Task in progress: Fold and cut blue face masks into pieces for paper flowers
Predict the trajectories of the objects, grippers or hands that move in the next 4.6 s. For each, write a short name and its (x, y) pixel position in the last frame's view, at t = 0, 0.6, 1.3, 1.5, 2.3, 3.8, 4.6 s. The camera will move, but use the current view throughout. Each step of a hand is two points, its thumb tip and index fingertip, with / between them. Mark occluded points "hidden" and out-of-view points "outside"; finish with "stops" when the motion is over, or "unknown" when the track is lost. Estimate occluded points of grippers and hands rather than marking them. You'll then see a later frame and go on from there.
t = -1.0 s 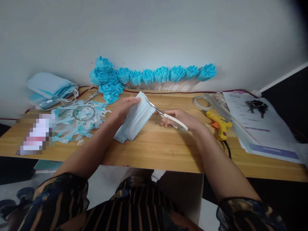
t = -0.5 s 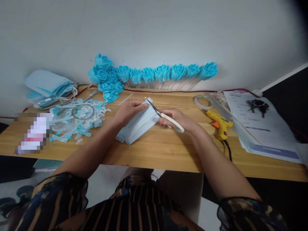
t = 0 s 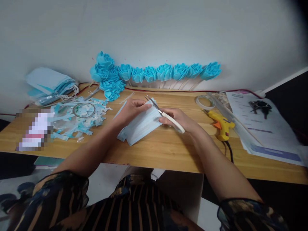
light blue face mask: (143, 124) (143, 124) (142, 123) (142, 123) (142, 123) (151, 107) (149, 89)
white-handled scissors: (165, 115) (164, 115) (164, 114) (164, 114) (163, 114) (174, 106) (173, 104)
left hand: (154, 105)/(146, 113) (155, 105)/(148, 112) (153, 106)/(146, 112) (152, 106)/(146, 112) (152, 105)/(146, 110) (150, 108)/(149, 107) (123, 80)/(139, 84)
right hand: (155, 122)/(152, 118) (154, 121)/(154, 119) (153, 120)/(157, 121) (153, 120)/(157, 121) (153, 120)/(155, 120) (164, 107)/(167, 111) (166, 95)/(164, 105)

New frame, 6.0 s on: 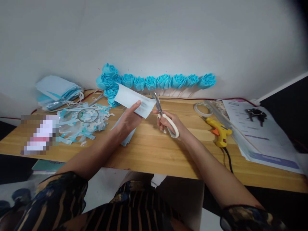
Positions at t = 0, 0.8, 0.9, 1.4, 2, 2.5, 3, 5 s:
light blue face mask: (135, 101) (126, 95) (120, 97) (141, 105) (145, 105) (140, 101) (139, 99) (155, 113)
white-handled scissors: (163, 116) (172, 113) (170, 117) (178, 108) (168, 116) (169, 114) (170, 113) (180, 109)
left hand: (142, 100)/(144, 96) (132, 94)/(126, 86) (124, 92)/(121, 86) (148, 109)/(149, 101) (159, 118)/(159, 110) (154, 111)/(152, 107) (152, 107)/(149, 104) unknown
right hand: (156, 118)/(152, 114) (161, 117)/(161, 112) (161, 121)/(163, 115) (168, 110)/(169, 104) (155, 123)/(160, 112) (157, 120)/(158, 110) (159, 117)/(160, 108) (167, 110)/(170, 104)

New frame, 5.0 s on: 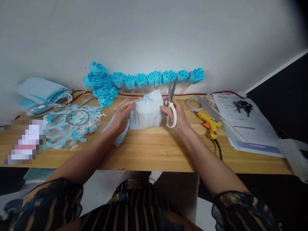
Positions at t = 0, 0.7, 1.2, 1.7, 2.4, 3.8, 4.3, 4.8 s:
light blue face mask: (146, 111) (148, 117) (142, 115) (142, 114) (144, 120) (131, 98) (128, 94) (123, 93)
white-handled scissors: (171, 105) (170, 104) (168, 105) (163, 110) (164, 106) (159, 111) stops
right hand: (158, 107)/(161, 101) (157, 106)/(160, 100) (158, 106)/(156, 98) (150, 115)/(152, 106) (153, 110)/(154, 105) (146, 119)/(148, 107) (148, 117)/(149, 105) (150, 111)/(152, 108)

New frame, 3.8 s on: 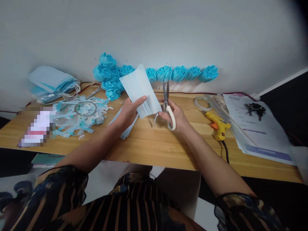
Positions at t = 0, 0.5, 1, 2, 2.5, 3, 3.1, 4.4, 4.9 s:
light blue face mask: (140, 92) (138, 88) (132, 87) (131, 84) (133, 86) (134, 85) (134, 85) (133, 84) (130, 83)
white-handled scissors: (168, 107) (168, 107) (169, 106) (164, 113) stops
left hand: (147, 97)/(147, 93) (151, 103)/(148, 94) (143, 95)/(139, 90) (146, 96)/(143, 90) (149, 99)/(145, 93) (149, 99)/(145, 90) (149, 99)/(145, 90) (148, 98)/(144, 93) (147, 96)/(141, 86)
right hand: (154, 115)/(157, 103) (156, 112)/(157, 101) (159, 107)/(160, 104) (153, 114)/(152, 114) (155, 114)/(153, 113) (155, 114)/(153, 112) (155, 114)/(153, 112) (154, 115)/(153, 111) (153, 117)/(151, 111)

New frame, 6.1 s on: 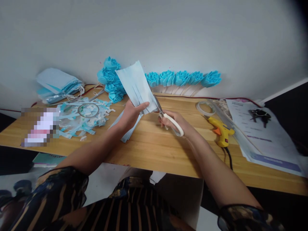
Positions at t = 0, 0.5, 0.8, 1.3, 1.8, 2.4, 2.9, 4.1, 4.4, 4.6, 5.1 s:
light blue face mask: (136, 87) (136, 88) (136, 86) (140, 89) (140, 90) (140, 91) (141, 91) (142, 92) (138, 94) stops
left hand: (151, 102)/(147, 94) (151, 101)/(149, 98) (151, 102)/(147, 98) (155, 105)/(149, 101) (155, 106)/(150, 102) (155, 105)/(150, 103) (155, 105)/(150, 100) (155, 106)/(150, 100) (146, 97)/(143, 91) (148, 100)/(143, 94) (148, 101)/(142, 91)
right hand: (157, 119)/(152, 115) (157, 119)/(153, 116) (155, 120)/(151, 117) (156, 118)/(154, 119) (155, 118)/(155, 118) (155, 118)/(160, 121) (154, 118)/(162, 122) (155, 118)/(160, 120) (154, 119)/(159, 121) (153, 120)/(155, 120) (154, 123)/(154, 106)

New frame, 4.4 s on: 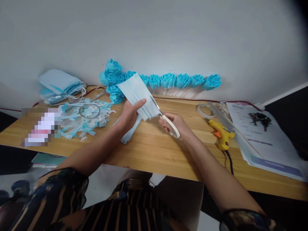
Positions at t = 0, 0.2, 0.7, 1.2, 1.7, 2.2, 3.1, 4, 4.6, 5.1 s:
light blue face mask: (139, 96) (139, 97) (138, 96) (139, 95) (144, 101) (145, 100) (145, 101) stops
left hand: (147, 99)/(144, 93) (149, 102)/(144, 96) (149, 102)/(143, 93) (148, 101)/(142, 91) (154, 107)/(148, 101) (155, 107)/(148, 99) (153, 105)/(147, 96) (152, 105)/(146, 97) (152, 105)/(145, 97) (150, 102)/(145, 97)
right hand: (155, 121)/(159, 123) (154, 122)/(156, 122) (154, 125)/(155, 107) stops

